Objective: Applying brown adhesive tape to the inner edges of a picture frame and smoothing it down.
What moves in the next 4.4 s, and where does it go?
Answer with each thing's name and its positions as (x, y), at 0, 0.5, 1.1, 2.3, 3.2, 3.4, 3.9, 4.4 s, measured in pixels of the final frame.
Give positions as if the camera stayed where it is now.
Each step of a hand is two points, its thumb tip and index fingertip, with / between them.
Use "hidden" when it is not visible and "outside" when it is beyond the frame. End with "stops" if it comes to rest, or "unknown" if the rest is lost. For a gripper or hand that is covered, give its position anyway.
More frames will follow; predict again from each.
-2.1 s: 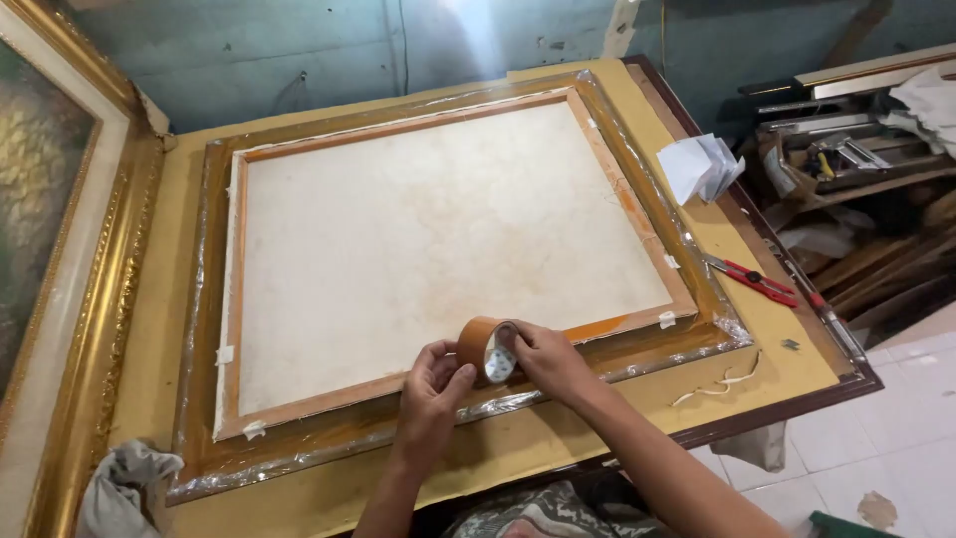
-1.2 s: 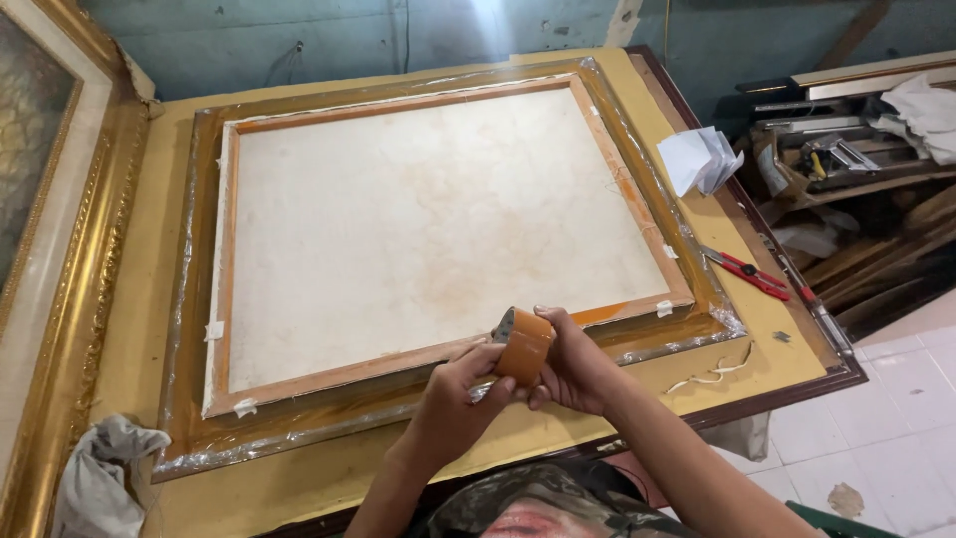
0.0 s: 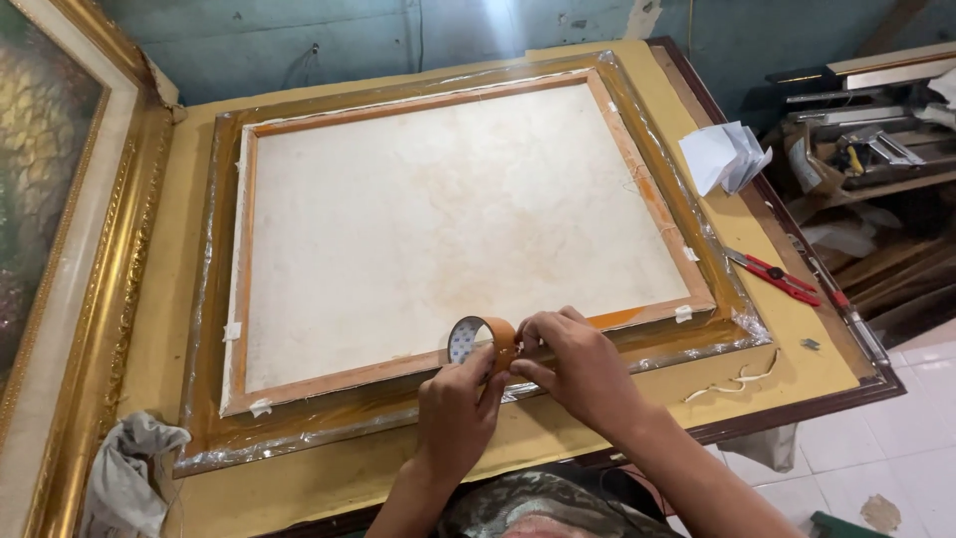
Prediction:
brown adhesive tape roll: (482, 345) (468, 335) (479, 342) (454, 337) (472, 339) (473, 344) stops
left hand: (503, 375)/(499, 350) (486, 366)/(481, 343) (497, 369)/(500, 360) (484, 356)/(464, 321) (494, 349)/(478, 320) (494, 355)/(479, 326) stops
right hand: (512, 372)/(532, 348) (504, 353)/(502, 307) (521, 361)/(518, 342) (726, 274)/(729, 278) (724, 277)/(728, 287) (723, 284)/(727, 292) stops

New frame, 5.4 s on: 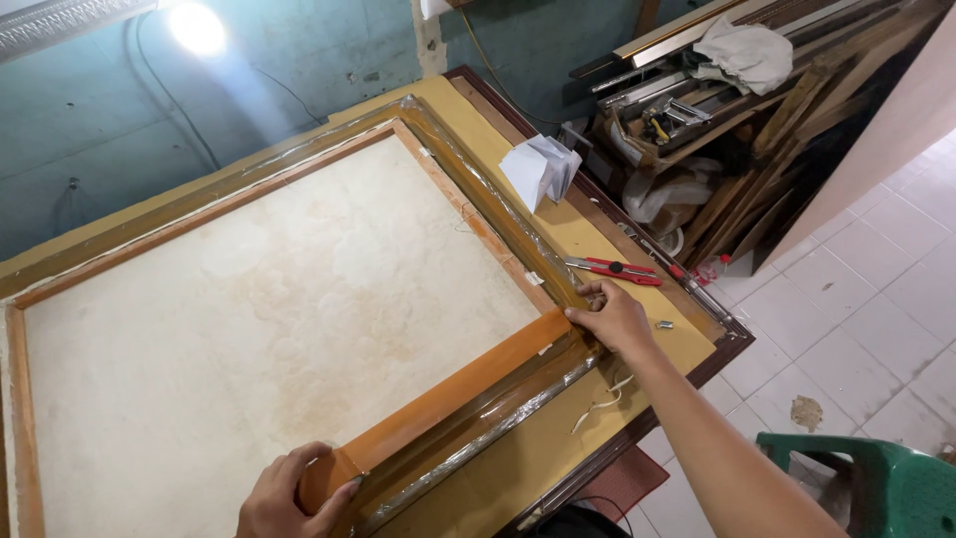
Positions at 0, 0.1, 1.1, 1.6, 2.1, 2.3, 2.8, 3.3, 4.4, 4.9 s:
brown adhesive tape roll: (326, 481) (328, 479) (323, 483) (329, 476) (336, 469) (338, 468) (339, 470) (341, 468) (250, 534) outside
left hand: (353, 482)/(328, 453) (354, 481)/(327, 452) (350, 495)/(329, 464) (352, 482)/(329, 456) (366, 470)/(338, 452) (364, 471)/(340, 452) (363, 471)/(339, 454) (368, 472)/(339, 458) outside/(246, 503) outside
right hand: (565, 312)/(578, 296) (559, 302)/(578, 295) (557, 310)/(569, 304) (464, 411)/(473, 357) (433, 455)/(437, 389) (497, 393)/(518, 333) (416, 456)/(444, 378) (493, 402)/(521, 339) (468, 439)/(458, 381) (464, 440)/(456, 382)

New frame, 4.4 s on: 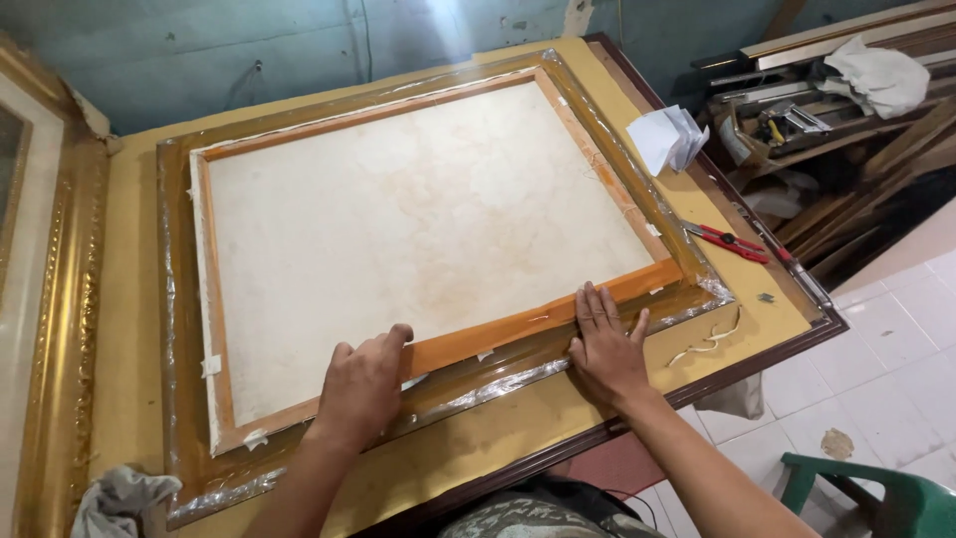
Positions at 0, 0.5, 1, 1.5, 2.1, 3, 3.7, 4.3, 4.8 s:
brown adhesive tape roll: (405, 363) (324, 392) (310, 391) (310, 393) (310, 394) (307, 395) (312, 411) (92, 489) outside
left hand: (385, 372)/(405, 339) (330, 402)/(337, 363) (353, 389)/(340, 367) (370, 389)/(353, 369) (372, 381)/(364, 374) (368, 385)/(362, 372) (338, 393)/(343, 350) (144, 465)/(180, 412) (101, 498)/(73, 461)
right hand: (577, 343)/(577, 294) (574, 343)/(574, 294) (571, 342)/(572, 293) (570, 340)/(571, 292) (528, 362)/(527, 308) (572, 317)/(596, 284) (413, 406)/(422, 348) stops

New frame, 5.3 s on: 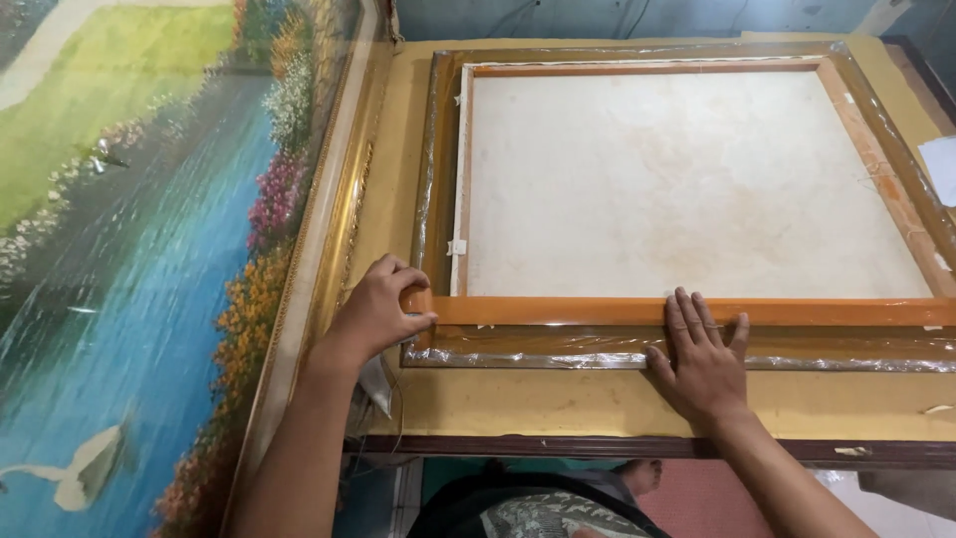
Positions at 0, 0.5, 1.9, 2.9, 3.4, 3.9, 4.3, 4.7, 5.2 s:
brown adhesive tape roll: (414, 303) (422, 300) hidden hidden (445, 301) (445, 301) (445, 301) (445, 301) (433, 296)
red utility knife: outside outside outside outside outside outside outside (927, 269) (569, 309)
left hand: (433, 320)/(425, 291) (439, 316)/(432, 291) (447, 319)/(440, 292) (485, 325)/(466, 268) (852, 361)/(831, 313) outside outside (765, 290)/(741, 253) (471, 296)/(397, 281)
right hand: (648, 350)/(666, 299) (647, 349)/(665, 299) (443, 369)/(454, 309) (656, 323)/(662, 318) (877, 324)/(867, 331) outside outside outside (574, 317)/(579, 313)

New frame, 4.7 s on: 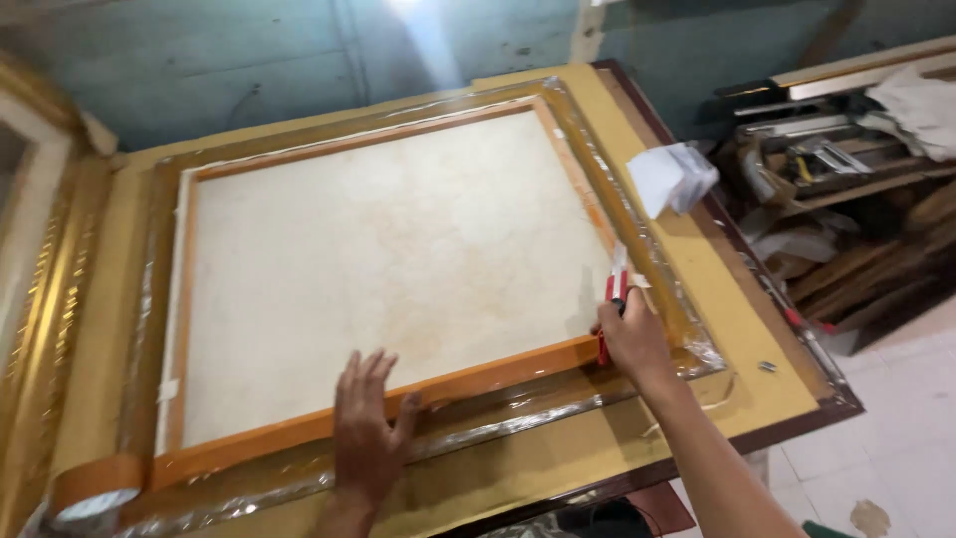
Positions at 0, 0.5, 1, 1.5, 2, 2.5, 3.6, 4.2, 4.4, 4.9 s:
brown adhesive tape roll: (99, 487) (68, 494) (61, 490) (71, 488) (65, 489) (52, 489) outside stops
red utility knife: (614, 299) (273, 440) (193, 434) (133, 514) (133, 511) (141, 526) (217, 435) (218, 433) (214, 434) (207, 443)
left hand: (415, 393)/(394, 355) (90, 493)/outside (53, 500)/(20, 477) (62, 496)/(37, 470) (60, 495)/(35, 467) (52, 497)/(27, 469) (147, 494)/(140, 477) (123, 511)/(129, 495) (118, 511)/(130, 507) (122, 497)/(121, 491)
right hand: (605, 305)/(606, 314) (213, 484)/(241, 465) (121, 476)/(161, 455) outside outside outside (159, 488)/(200, 466) (170, 480)/(208, 455) (169, 482)/(207, 459) (165, 489)/(201, 466)

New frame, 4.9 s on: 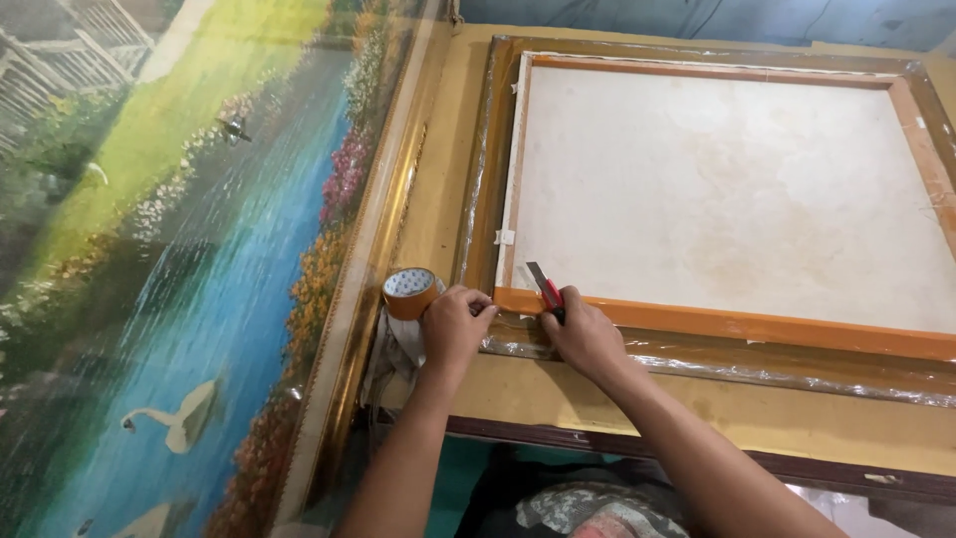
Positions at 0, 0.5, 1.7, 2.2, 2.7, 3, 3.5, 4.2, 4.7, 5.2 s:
brown adhesive tape roll: (409, 293) (409, 293) (412, 271) stops
red utility knife: (550, 294) (557, 316) (404, 268) (452, 288) (440, 306) (433, 317) stops
grey cloth rag: (396, 344) (396, 344) (510, 309) (631, 330) (548, 327) (685, 342) (653, 336) (809, 354) (565, 317) (699, 333)
left hand: (494, 310)/(491, 305) (515, 308)/(511, 305) (417, 285)/(399, 272) (454, 310)/(441, 284) (455, 319)/(450, 291) (521, 329)/(529, 303) (607, 362)/(594, 311) (585, 341)/(566, 307) (519, 341)/(485, 313) (662, 346)/(646, 302)
right hand: (544, 316)/(557, 310) (556, 312)/(552, 309) (526, 295)/(508, 286) (631, 321)/(626, 295) (519, 322)/(513, 303) (667, 330)/(664, 310) (607, 322)/(605, 302) (749, 338)/(748, 320) (502, 321)/(500, 307) (646, 327)/(640, 311)

